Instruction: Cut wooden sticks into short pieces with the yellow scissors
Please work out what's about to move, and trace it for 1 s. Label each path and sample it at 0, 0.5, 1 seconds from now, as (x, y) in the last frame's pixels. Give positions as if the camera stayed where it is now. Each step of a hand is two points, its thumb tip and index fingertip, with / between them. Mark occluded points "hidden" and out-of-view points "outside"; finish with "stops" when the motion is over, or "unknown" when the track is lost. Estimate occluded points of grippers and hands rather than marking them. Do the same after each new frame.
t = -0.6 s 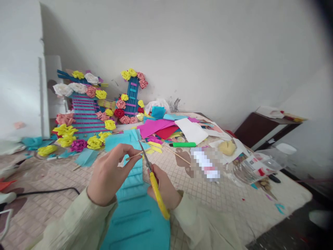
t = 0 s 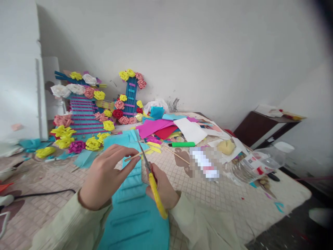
yellow-handled scissors: (150, 176) (153, 180) (152, 189)
thin wooden stick: (133, 157) (139, 161) (143, 173)
left hand: (139, 157)/(138, 156) (139, 163)/(137, 164) (135, 168)/(134, 177)

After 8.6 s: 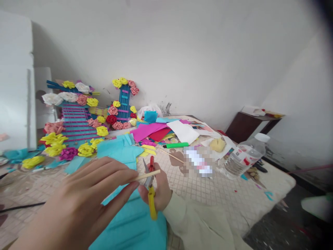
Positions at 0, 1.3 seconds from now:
thin wooden stick: (146, 176) (136, 172)
left hand: (134, 188)/(137, 179) (117, 175)/(114, 173)

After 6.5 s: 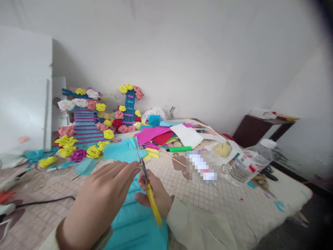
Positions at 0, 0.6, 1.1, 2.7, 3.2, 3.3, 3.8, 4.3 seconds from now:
left hand: (135, 175)/(138, 172) (134, 174)/(138, 171) (133, 173)/(137, 170) (135, 169)/(132, 169) (133, 167)/(134, 164) (132, 166)/(134, 164) (133, 166)/(135, 166) (133, 165)/(133, 164)
right hand: (131, 201)/(140, 184) (130, 200)/(139, 183) (139, 201)/(141, 188) (138, 204)/(142, 193) (135, 196)/(138, 182) (134, 198)/(138, 182) (134, 201)/(140, 188) (137, 200)/(143, 191)

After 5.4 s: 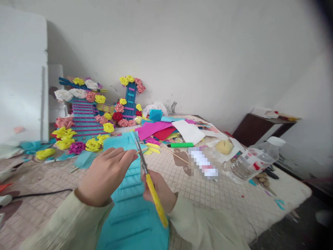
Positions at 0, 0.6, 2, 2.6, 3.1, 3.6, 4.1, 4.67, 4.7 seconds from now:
left hand: (135, 159)/(133, 161) (134, 159)/(136, 160) (128, 161)/(132, 165) (133, 161)/(135, 158) (131, 161)/(138, 156) (136, 159)/(139, 156) (136, 161)/(140, 159) (136, 160)/(137, 156) (136, 160)/(137, 157)

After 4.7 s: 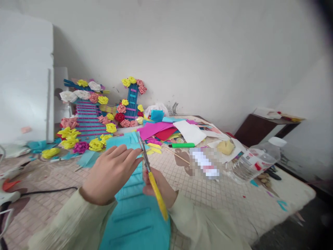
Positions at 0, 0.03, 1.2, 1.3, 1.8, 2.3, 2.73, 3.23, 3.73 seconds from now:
left hand: (138, 159)/(139, 155) (138, 159)/(139, 156) (137, 157)/(139, 156) (137, 158)/(139, 157) (139, 159)/(138, 162) (140, 157)/(137, 156) (138, 157)/(137, 162) (140, 157)/(135, 162) (136, 156)/(136, 157)

